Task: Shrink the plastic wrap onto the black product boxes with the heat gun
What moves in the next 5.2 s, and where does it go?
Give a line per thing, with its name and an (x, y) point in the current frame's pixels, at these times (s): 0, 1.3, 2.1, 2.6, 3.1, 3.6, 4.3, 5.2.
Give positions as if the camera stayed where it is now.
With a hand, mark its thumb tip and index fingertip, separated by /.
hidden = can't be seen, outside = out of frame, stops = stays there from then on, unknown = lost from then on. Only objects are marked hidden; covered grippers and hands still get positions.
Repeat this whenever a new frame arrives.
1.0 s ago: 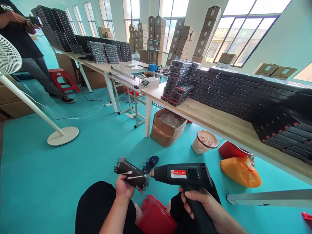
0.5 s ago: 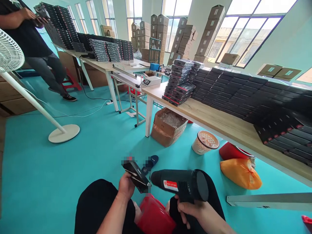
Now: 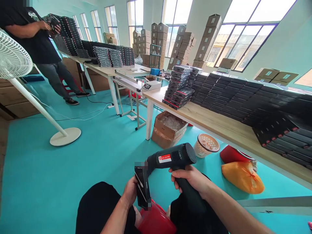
black heat gun: (173, 158) (190, 173) (170, 162) (167, 156) (179, 183) (164, 185) (185, 176) (176, 174)
black plastic-wrapped product box: (142, 186) (140, 188) (142, 184) (141, 183) (136, 177) (127, 176) (133, 176) (139, 174)
left hand: (141, 179)/(141, 178) (139, 172)/(148, 177) (138, 171)/(145, 173) (137, 171)/(145, 172) (130, 169)/(136, 168) (124, 173)/(129, 168) (129, 174)/(131, 169) (144, 175)/(141, 170)
right hand: (172, 173)/(170, 172) (187, 180)/(182, 182) (168, 181)/(166, 179) (166, 174)/(166, 171) (179, 205)/(174, 206) (164, 205)/(166, 215) (185, 190)/(179, 191) (177, 190)/(173, 188)

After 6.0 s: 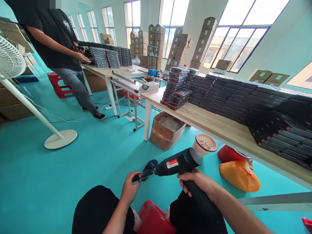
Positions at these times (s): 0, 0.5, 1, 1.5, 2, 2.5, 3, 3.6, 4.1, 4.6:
black heat gun: (179, 162) (183, 161) (168, 164) (175, 167) (169, 164) (176, 198) (179, 174) (169, 162) (175, 159) (161, 162)
black plastic-wrapped product box: (143, 175) (144, 175) (136, 175) (138, 176) (139, 188) (133, 183) (135, 188) (138, 189) (140, 190) hidden
left hand: (139, 181)/(139, 173) (139, 180)/(138, 173) (140, 181)/(140, 172) (138, 180)/(140, 172) (135, 179)/(136, 176) (129, 177)/(131, 174) (136, 172)/(141, 174) (136, 173)/(144, 176) (137, 173)/(144, 177) unknown
right hand: (179, 176)/(178, 177) (183, 174)/(181, 177) (172, 180)/(172, 178) (176, 180)/(174, 180) (168, 185)/(167, 182) (179, 225)/(179, 229) (176, 189)/(174, 189) (168, 176)/(165, 178) (168, 172)/(167, 173) (165, 183)/(164, 180)

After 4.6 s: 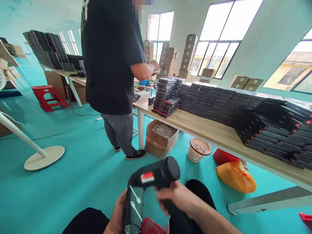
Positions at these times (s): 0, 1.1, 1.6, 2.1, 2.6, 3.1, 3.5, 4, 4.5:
black heat gun: (156, 175) (168, 177) (160, 202) (175, 186) (162, 187) (173, 180) (175, 177) (167, 183) (173, 209)
black plastic-wrapped product box: hidden (134, 202) (123, 201) (133, 199) (132, 194) (139, 191) (140, 191) (135, 201) (131, 197)
right hand: (161, 199)/(161, 195) (167, 200)/(166, 198) (165, 225)/(164, 227) (172, 209)/(170, 209) (167, 207)/(166, 202) (177, 196)/(176, 195) (176, 198)/(174, 197) (169, 206)/(168, 202) outside

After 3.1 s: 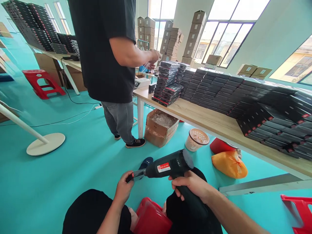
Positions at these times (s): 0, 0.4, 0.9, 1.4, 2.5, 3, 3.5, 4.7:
black heat gun: (170, 166) (172, 163) (164, 169) (169, 191) (160, 188) (175, 183) (168, 174) (169, 165)
black plastic-wrapped product box: (137, 175) (138, 175) (133, 184) (129, 181) hidden (125, 185) (135, 179) (135, 178)
left hand: (135, 181)/(134, 172) (135, 181)/(135, 173) (129, 178)/(131, 175) (124, 178)/(126, 175) unknown
right hand: (173, 180)/(172, 179) (172, 182)/(170, 181) (166, 188)/(164, 186) (174, 214)/(172, 216) (163, 212)/(168, 222) (173, 203)/(170, 204) (169, 195)/(167, 191) (168, 182)/(167, 180)

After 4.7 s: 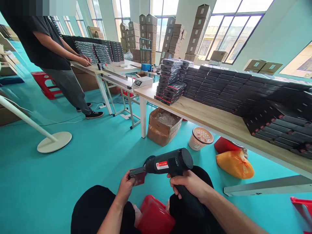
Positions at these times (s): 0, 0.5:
black heat gun: (170, 163) (164, 190)
black plastic-wrapped product box: (137, 175) (132, 182)
left hand: (136, 178)/(135, 172) (126, 174)/(129, 169)
right hand: (170, 181)/(169, 178) (176, 213)/(172, 209)

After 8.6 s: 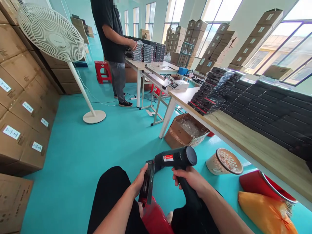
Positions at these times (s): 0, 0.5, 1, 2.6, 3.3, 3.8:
black heat gun: (176, 158) (190, 190) (191, 184) hidden (196, 179) (196, 172)
black plastic-wrapped product box: (147, 183) (147, 178) (144, 175) (143, 170) (150, 178) (151, 181)
left hand: (147, 164)/(154, 172) (146, 162)/(149, 167) (141, 164)/(149, 167) (137, 160)/(148, 160) (148, 165)/(154, 172) (150, 166)/(156, 175)
right hand: (173, 173)/(173, 173) (190, 210)/(187, 215) (189, 194)/(182, 197) unknown

